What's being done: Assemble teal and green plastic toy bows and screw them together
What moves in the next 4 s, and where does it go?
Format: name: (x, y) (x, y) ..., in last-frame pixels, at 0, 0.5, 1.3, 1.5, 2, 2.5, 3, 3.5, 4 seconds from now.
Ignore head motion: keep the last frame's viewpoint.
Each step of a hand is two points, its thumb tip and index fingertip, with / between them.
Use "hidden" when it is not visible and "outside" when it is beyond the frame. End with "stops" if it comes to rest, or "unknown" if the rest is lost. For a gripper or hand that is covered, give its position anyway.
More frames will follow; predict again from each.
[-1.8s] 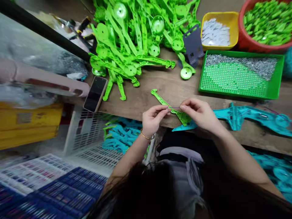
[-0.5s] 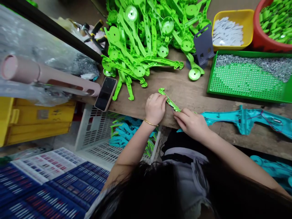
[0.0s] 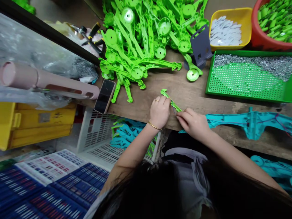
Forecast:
green bow limb half with wire channel: (176, 107) (177, 106) (178, 109) (178, 109) (178, 109) (181, 112) stops
left hand: (170, 101)/(171, 102) (170, 100)/(170, 100) (172, 104)/(170, 105) (172, 104)/(172, 105) (169, 107)/(172, 102) (177, 109)/(179, 108) (176, 109)/(179, 108) (179, 108)/(179, 108) (180, 108)/(178, 108)
right hand: (178, 117)/(177, 115) (181, 114)/(179, 114) (184, 119)/(181, 118) (184, 118)/(182, 118) (186, 118)/(183, 118) (186, 113)/(183, 111) (184, 115)/(183, 116) (187, 115)/(187, 116) (186, 115)/(188, 116)

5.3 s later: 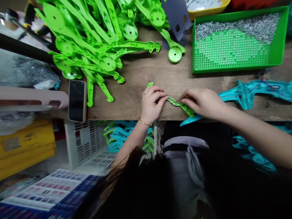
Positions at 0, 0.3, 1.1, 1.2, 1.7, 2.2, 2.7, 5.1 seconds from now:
teal plastic bow body: (245, 93) (245, 93) (245, 93) (245, 93) (247, 91) (248, 92) (246, 89) (250, 86)
green bow limb half with wire channel: (173, 102) (174, 102) (174, 103) (174, 103) (172, 100) (172, 100) (172, 100) (176, 93)
left hand: (167, 97)/(167, 97) (170, 102)/(172, 100) (178, 111)/(183, 108) (177, 111)/(183, 107) (204, 112)/(198, 103) (207, 114)/(199, 105) (209, 114)/(200, 104) (169, 99)/(167, 91)
right hand: (182, 102)/(181, 101) (184, 111)/(184, 112) (199, 103)/(201, 105) (202, 102)/(205, 104) (206, 101)/(208, 103) (208, 100)/(209, 101) (217, 99)/(217, 101) unknown

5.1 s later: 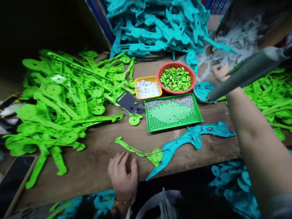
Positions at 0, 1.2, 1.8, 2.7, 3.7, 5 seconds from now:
green bow limb half with wire channel: (138, 152) (142, 155) (135, 153) (140, 157) (141, 159) (146, 157)
translucent curved plastic blade: hidden (188, 142) (131, 162) (135, 164) (136, 167) (136, 167)
left hand: (132, 159)/(128, 153) (118, 148)/(120, 143) (113, 151)/(120, 144) (119, 150)/(118, 146) (121, 110)/(122, 99) (118, 152)/(114, 146)

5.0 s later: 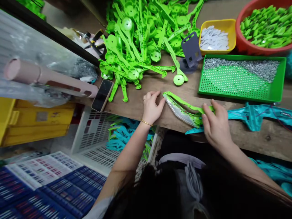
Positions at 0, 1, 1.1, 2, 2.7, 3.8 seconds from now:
green bow limb half with wire channel: (186, 113) (181, 114) (181, 114) (175, 111) (175, 110) (169, 103)
green bow limb cover half: (189, 106) (182, 112) (182, 111) (176, 110) (176, 108) (170, 101)
left hand: (163, 99)/(161, 94) (169, 98)/(167, 94) (168, 99)/(167, 94) (170, 100)/(165, 95) (175, 100)/(171, 98) (174, 104)/(171, 96)
right hand: (204, 116)/(203, 104) (192, 124)/(190, 114) (193, 124)/(190, 114) (179, 118)/(186, 120) (183, 117)/(186, 120) (178, 113)/(179, 114)

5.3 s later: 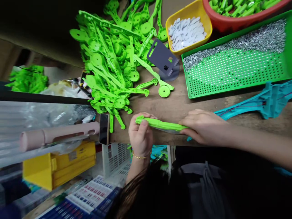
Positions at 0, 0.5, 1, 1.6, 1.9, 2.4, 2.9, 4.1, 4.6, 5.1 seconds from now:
teal plastic bow body: (271, 100) (271, 100) (271, 100) (275, 110) (251, 124) (254, 120) (261, 120) (226, 121) (227, 121) (242, 123)
translucent curved plastic blade: (168, 131) (168, 131) (168, 132) (162, 129) (158, 133) (162, 131) (166, 127) (163, 122) stops
green bow limb cover half: (164, 125) (160, 124) (167, 127) (168, 126) (168, 135) (173, 134) (179, 130) (177, 122) stops
left hand: (149, 122)/(150, 116) (150, 121)/(147, 116) (136, 110)/(143, 110) (201, 138)/(196, 139) (185, 143)/(178, 142) (184, 140)/(177, 141) (189, 138)/(179, 140) (227, 137)/(230, 117) (229, 135)/(230, 116) (233, 133)/(245, 117)
right hand: (181, 131)/(184, 132) (163, 130)/(169, 125) (174, 123)/(187, 119) (174, 114)/(178, 107) (259, 116)/(246, 110) (281, 76)/(273, 79) (276, 93)/(277, 91) unknown

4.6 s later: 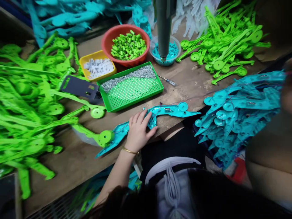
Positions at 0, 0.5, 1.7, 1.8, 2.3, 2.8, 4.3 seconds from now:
teal plastic bow body: (149, 117) (148, 116) (136, 123) stops
green bow limb half with round hub: hidden hidden (190, 109) (192, 107) (180, 77) (195, 95) (183, 97)
left hand: (155, 126)/(152, 113) (151, 122)/(150, 110) (187, 102)/(193, 101) (189, 106)/(201, 96) (179, 108)/(175, 86) (190, 110)/(187, 98) (176, 111)/(174, 105)

